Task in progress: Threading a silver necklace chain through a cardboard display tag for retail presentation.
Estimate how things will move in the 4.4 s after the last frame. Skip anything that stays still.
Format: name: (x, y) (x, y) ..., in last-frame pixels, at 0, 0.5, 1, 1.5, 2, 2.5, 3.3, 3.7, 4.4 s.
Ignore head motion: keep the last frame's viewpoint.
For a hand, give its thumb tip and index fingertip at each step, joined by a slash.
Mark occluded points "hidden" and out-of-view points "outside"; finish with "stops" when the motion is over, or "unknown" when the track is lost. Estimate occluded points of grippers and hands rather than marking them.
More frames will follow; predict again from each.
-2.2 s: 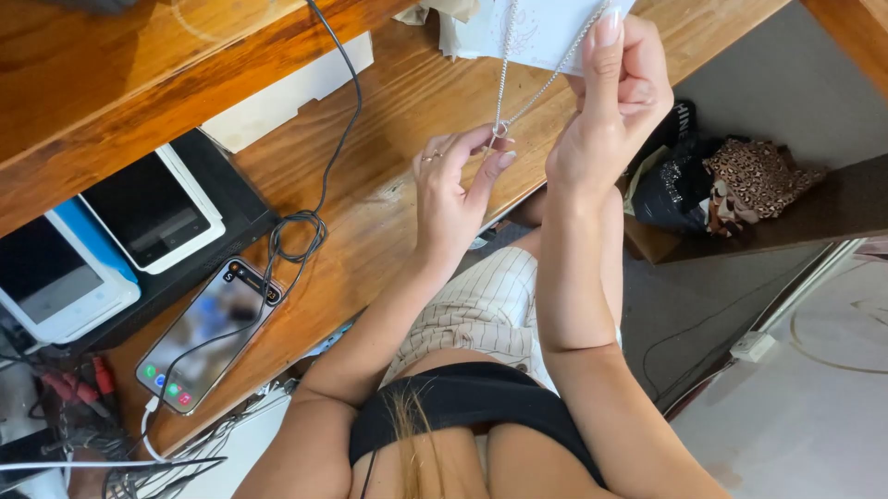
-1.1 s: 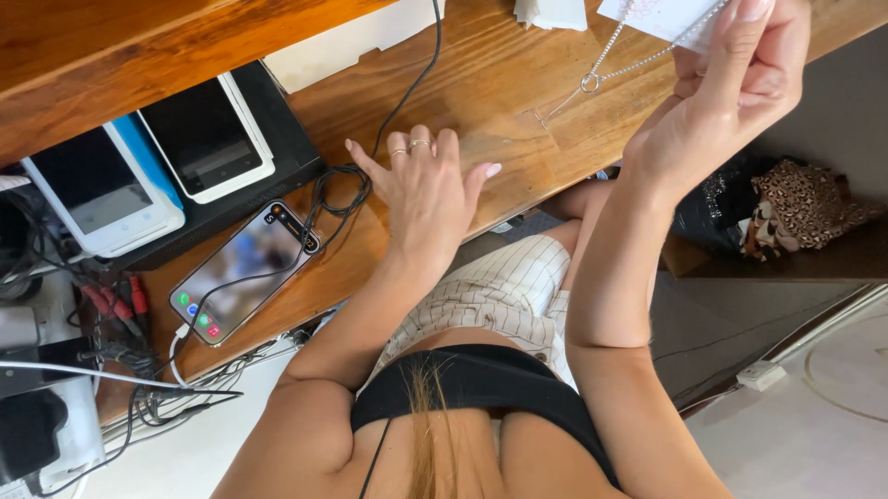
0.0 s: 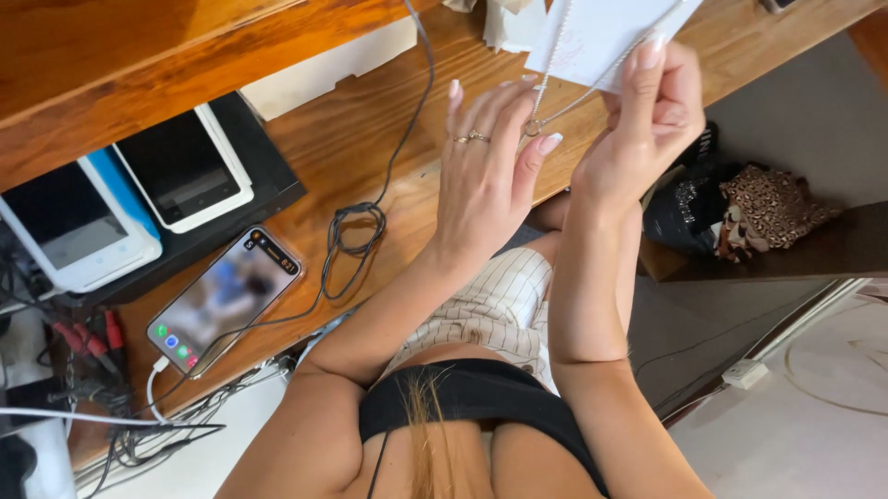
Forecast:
white cardboard display tag: (604, 35) (587, 7) outside outside (593, 10) (586, 16) outside outside outside
silver necklace chain: (538, 111) (530, 94) (548, 81) (566, 62) (562, 65) (555, 59) (568, 34) (625, 5) (592, 25)
left hand: (547, 135)/(539, 102) (526, 145)/(524, 135) (534, 148)/(532, 145) (522, 149)/(521, 144) (563, 104)/(562, 97) (554, 95)/(547, 69) (558, 103)/(557, 104) (515, 150)/(510, 152) (518, 146)/(515, 105)
right hand: (655, 50)/(627, 77) (628, 33)/(601, 67) (656, 19)/(628, 25) (671, 27)/(639, 36) (631, 31)/(605, 41) (626, 34)/(600, 47) (644, 24)/(616, 48) outside/(707, 9) outside/(661, 33)

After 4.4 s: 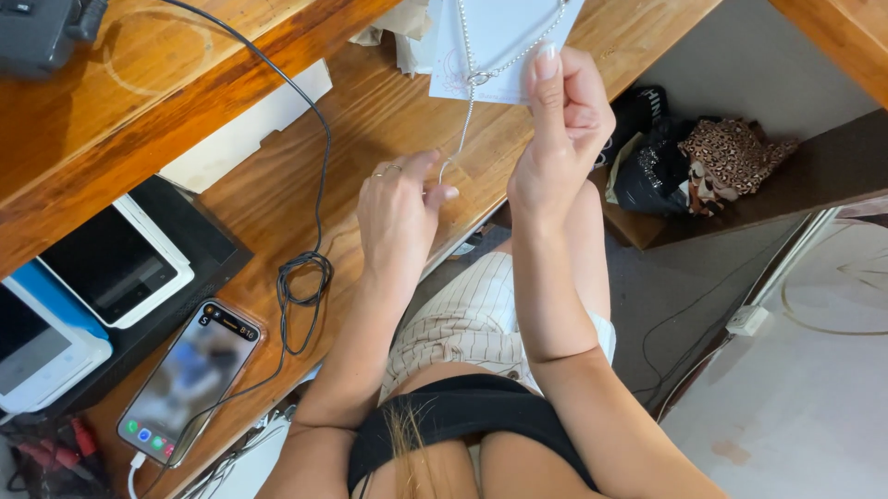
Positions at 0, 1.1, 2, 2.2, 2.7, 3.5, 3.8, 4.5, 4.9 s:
white cardboard display tag: (499, 44) (460, 86) (472, 45) (479, 34) (491, 29) (491, 41) (486, 42) (499, 37) (493, 34)
silver necklace chain: (476, 80) (446, 132) (457, 135) (456, 134) (457, 134) (467, 140) (458, 128) stops
left hand: (449, 192)/(435, 156) (476, 165)/(471, 159) (463, 177)/(457, 183) (464, 179)/(457, 184) (473, 186)/(437, 137) (479, 175)/(491, 186) (457, 162)/(473, 168) (467, 172)/(469, 178) (468, 170)/(468, 184)
right hand: (548, 60)/(528, 87) (504, 104)/(489, 125) (516, 60)/(496, 77) (527, 54)/(507, 90) (546, 44)/(524, 77) (546, 48)/(519, 68) (536, 56)/(516, 83) (550, 50)/(526, 77) (541, 49)/(521, 75)

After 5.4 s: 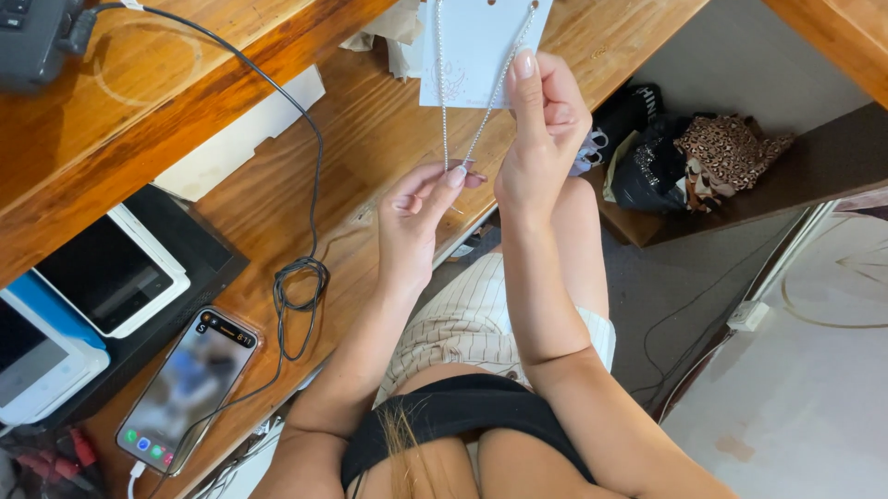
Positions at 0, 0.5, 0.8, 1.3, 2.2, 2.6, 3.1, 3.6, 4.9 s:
white cardboard display tag: (480, 49) (501, 44) (511, 41) (503, 43) (506, 43) (494, 50) (499, 55) (475, 68) (474, 85)
silver necklace chain: (457, 139) (461, 146) (471, 147) (489, 156) (471, 148) (461, 139) (463, 149) (449, 144) (452, 145)
left hand: (461, 175)/(469, 169) (463, 194)/(464, 185) (453, 187)/(478, 199) (486, 212)/(482, 204) (468, 209)/(459, 200) (475, 195)/(468, 173) (464, 207)/(466, 207) (451, 187)/(454, 183) (457, 174)/(455, 195)
right hand: (527, 62)/(508, 90) (554, 49)/(533, 88) (565, 39)/(544, 80) (560, 34)/(541, 72) (567, 40)/(548, 82) (544, 59)/(522, 92) (541, 70)/(528, 112) (516, 86)/(500, 110) (519, 94)/(502, 117)

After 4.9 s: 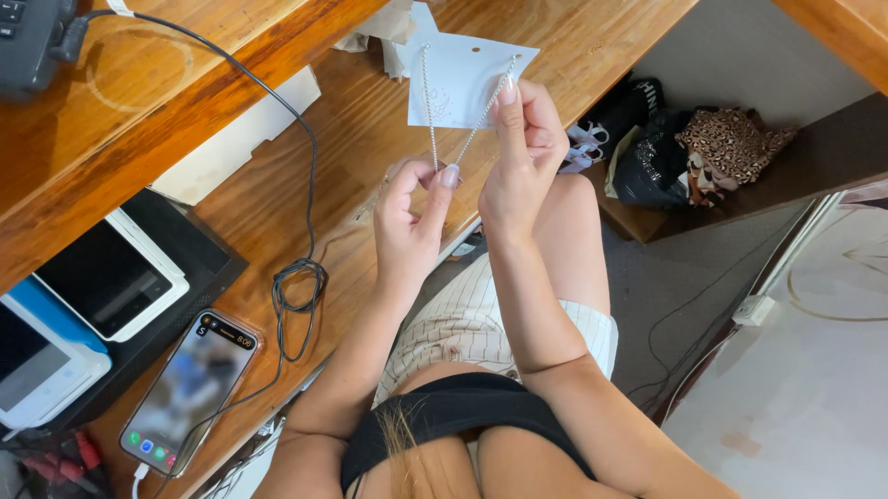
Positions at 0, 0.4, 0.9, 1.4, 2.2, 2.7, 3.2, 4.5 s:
white cardboard display tag: (465, 82) (497, 64) (508, 61) (525, 61) (478, 75) (484, 71) (473, 75) (456, 81)
silver necklace chain: (444, 143) (454, 144) (466, 154) (465, 152) (457, 149) (453, 149) (450, 149) (438, 140)
left hand: (450, 172)/(448, 194) (456, 185)/(451, 203) (467, 219)/(466, 210) (447, 234)/(446, 230) (461, 187)/(456, 184) (457, 203)/(453, 198) (458, 187)/(455, 181) (452, 175)/(438, 151)
right hand: (510, 90)/(494, 114) (538, 82)/(518, 113) (547, 77)/(532, 125) (565, 82)/(540, 104) (517, 94)/(502, 124) (524, 89)/(510, 126) (515, 92)/(497, 121) (498, 98)/(484, 125)

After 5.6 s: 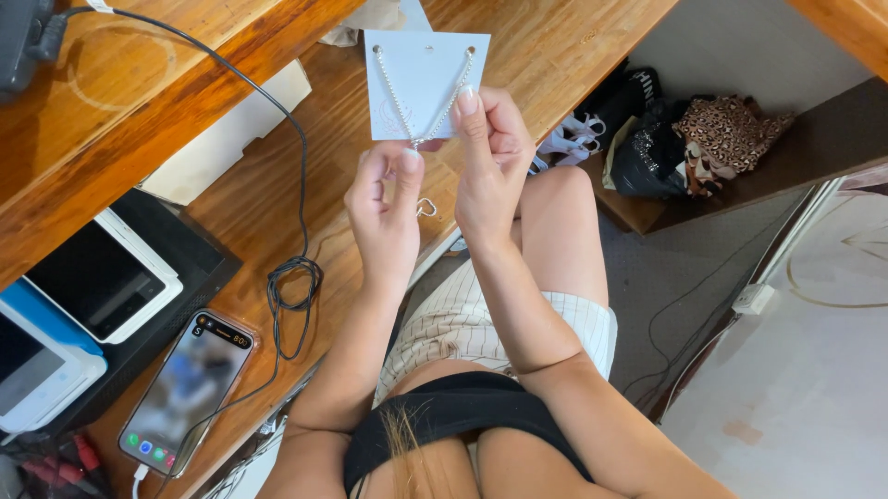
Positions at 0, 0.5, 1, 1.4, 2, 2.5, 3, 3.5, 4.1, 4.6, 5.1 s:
white cardboard display tag: (423, 86) (409, 92) (411, 93) (415, 87) (430, 82) (448, 73) (460, 69) (467, 66) stops
silver necklace chain: (416, 140) (415, 142) (418, 145) (408, 140) (425, 147) (421, 154) (428, 150) (431, 152) (439, 149) stops
left hand: (409, 157)/(420, 170) (420, 137)/(431, 145) (426, 146)/(429, 152) (408, 135)/(429, 153) (431, 155)/(441, 148) (425, 178)/(426, 169) (428, 178)/(440, 184) (449, 195)/(434, 165) (440, 182)/(443, 176) (438, 187)/(440, 186) (457, 196)/(434, 160)
right hand: (469, 96)/(457, 127) (455, 101)/(442, 129) (457, 104)/(443, 125) (459, 101)/(449, 127) (474, 94)/(461, 119) (490, 89)/(475, 115) (499, 87)/(484, 113) (506, 87)/(493, 119) (508, 88)/(493, 122) (510, 85)/(495, 116) (507, 85)/(493, 113)

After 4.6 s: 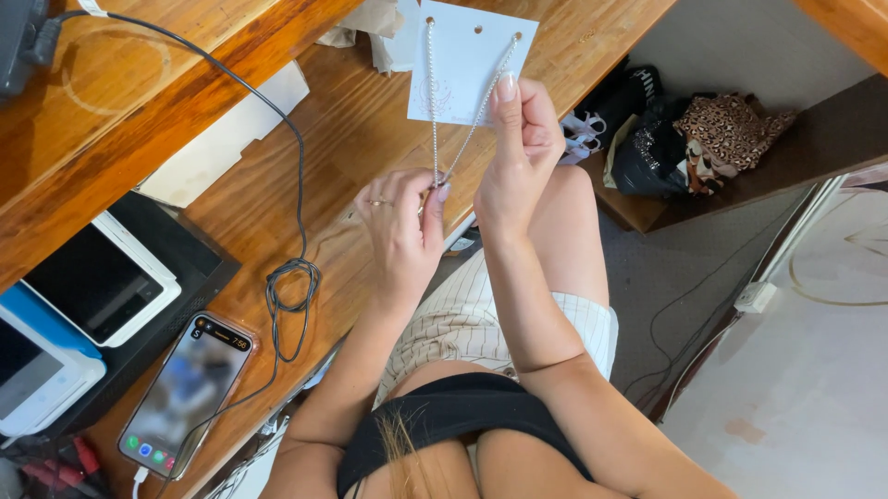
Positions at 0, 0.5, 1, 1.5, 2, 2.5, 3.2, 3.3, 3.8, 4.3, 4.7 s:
white cardboard display tag: (469, 67) (466, 65) (467, 66) (465, 68) (456, 58) (474, 46) (461, 60) (460, 62) (420, 83) (414, 88) (438, 77)
silver necklace chain: (441, 152) (443, 151) (442, 149) (441, 146) (424, 146) (439, 126) (438, 121) (435, 118) (415, 135) (417, 139) (422, 142)
left hand: (438, 188)/(439, 186) (456, 196)/(433, 160) (453, 185)/(450, 182) (443, 183)/(446, 184) (429, 180)/(415, 160) (432, 184)/(432, 185) (435, 168)/(440, 170) (428, 169)/(432, 166) (418, 138)/(423, 141) (431, 141)/(436, 147) (430, 153)/(435, 154)
right hand: (509, 85)/(494, 116) (506, 85)/(493, 112) (508, 85)/(492, 112) (511, 76)/(492, 100) (500, 72)/(483, 99) (526, 56)/(507, 92) (502, 78)/(487, 109) (502, 80)/(485, 111) (464, 100)/(450, 115) (457, 103)/(445, 124) (480, 93)/(468, 117)

